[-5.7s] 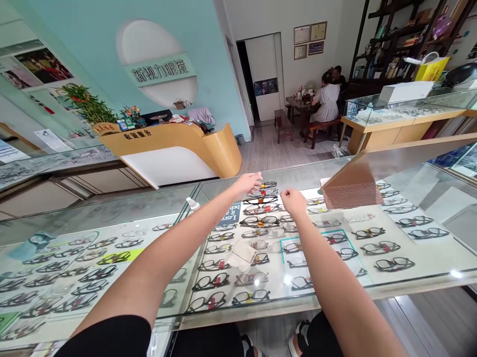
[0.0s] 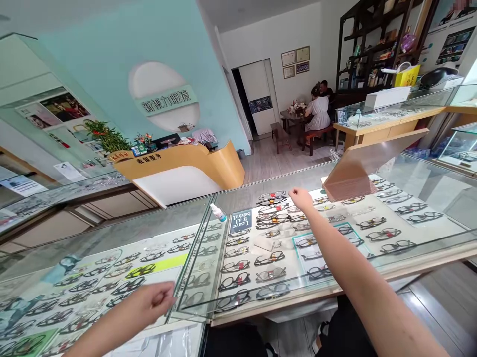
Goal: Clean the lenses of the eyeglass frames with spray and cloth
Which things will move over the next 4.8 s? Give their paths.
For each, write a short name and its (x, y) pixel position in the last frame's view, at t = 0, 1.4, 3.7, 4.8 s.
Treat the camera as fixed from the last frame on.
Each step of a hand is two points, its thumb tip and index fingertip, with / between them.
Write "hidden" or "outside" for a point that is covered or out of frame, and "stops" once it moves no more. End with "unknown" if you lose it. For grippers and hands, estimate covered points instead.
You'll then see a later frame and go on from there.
thin dark-framed eyeglasses: hidden (257, 195) (175, 265) (171, 263)

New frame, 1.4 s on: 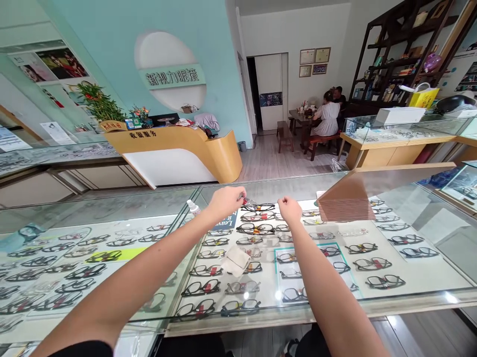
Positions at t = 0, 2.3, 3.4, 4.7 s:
thin dark-framed eyeglasses: (243, 200) (143, 257) (137, 256) (137, 256)
left hand: (240, 200)/(243, 199) (139, 259)/(145, 255) outside (256, 211)/(258, 205)

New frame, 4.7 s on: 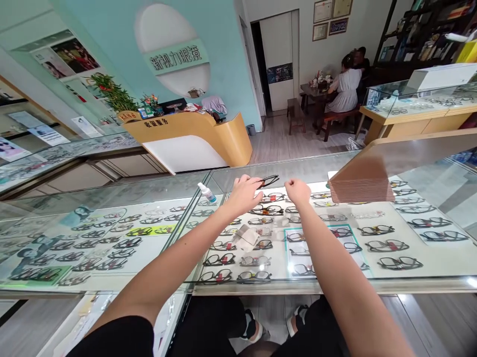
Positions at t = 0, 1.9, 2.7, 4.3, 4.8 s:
black-framed eyeglasses: (267, 181) (154, 274) (146, 260) (150, 244) (150, 244)
left hand: (262, 192)/(264, 187) (130, 286)/(134, 284) (148, 264)/(150, 265) (169, 245)/(159, 251) unknown

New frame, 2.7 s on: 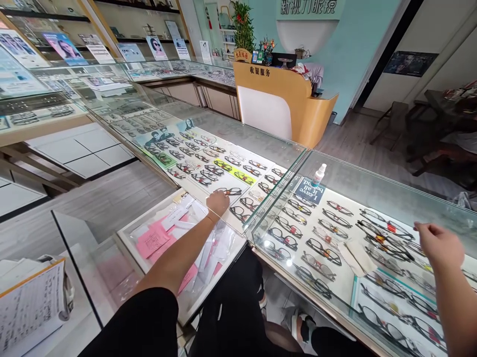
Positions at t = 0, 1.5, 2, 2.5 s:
black-framed eyeglasses: (228, 192) (235, 181) stops
left hand: (226, 195)/(225, 196) (241, 190)/(231, 188) unknown
right hand: (416, 225)/(415, 231) (417, 225)/(416, 232) (415, 221)/(412, 228) (399, 221)/(394, 220)

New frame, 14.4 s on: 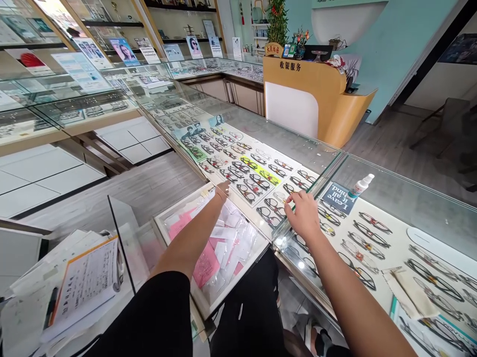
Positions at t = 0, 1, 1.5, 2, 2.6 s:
slim dark eyeglasses with tag: (228, 178) (232, 173) (206, 201) hidden outside
right hand: (287, 203)/(287, 204) (289, 202)/(288, 204) (290, 202)/(288, 203) (281, 223)/(287, 212) (377, 264)/(382, 245)

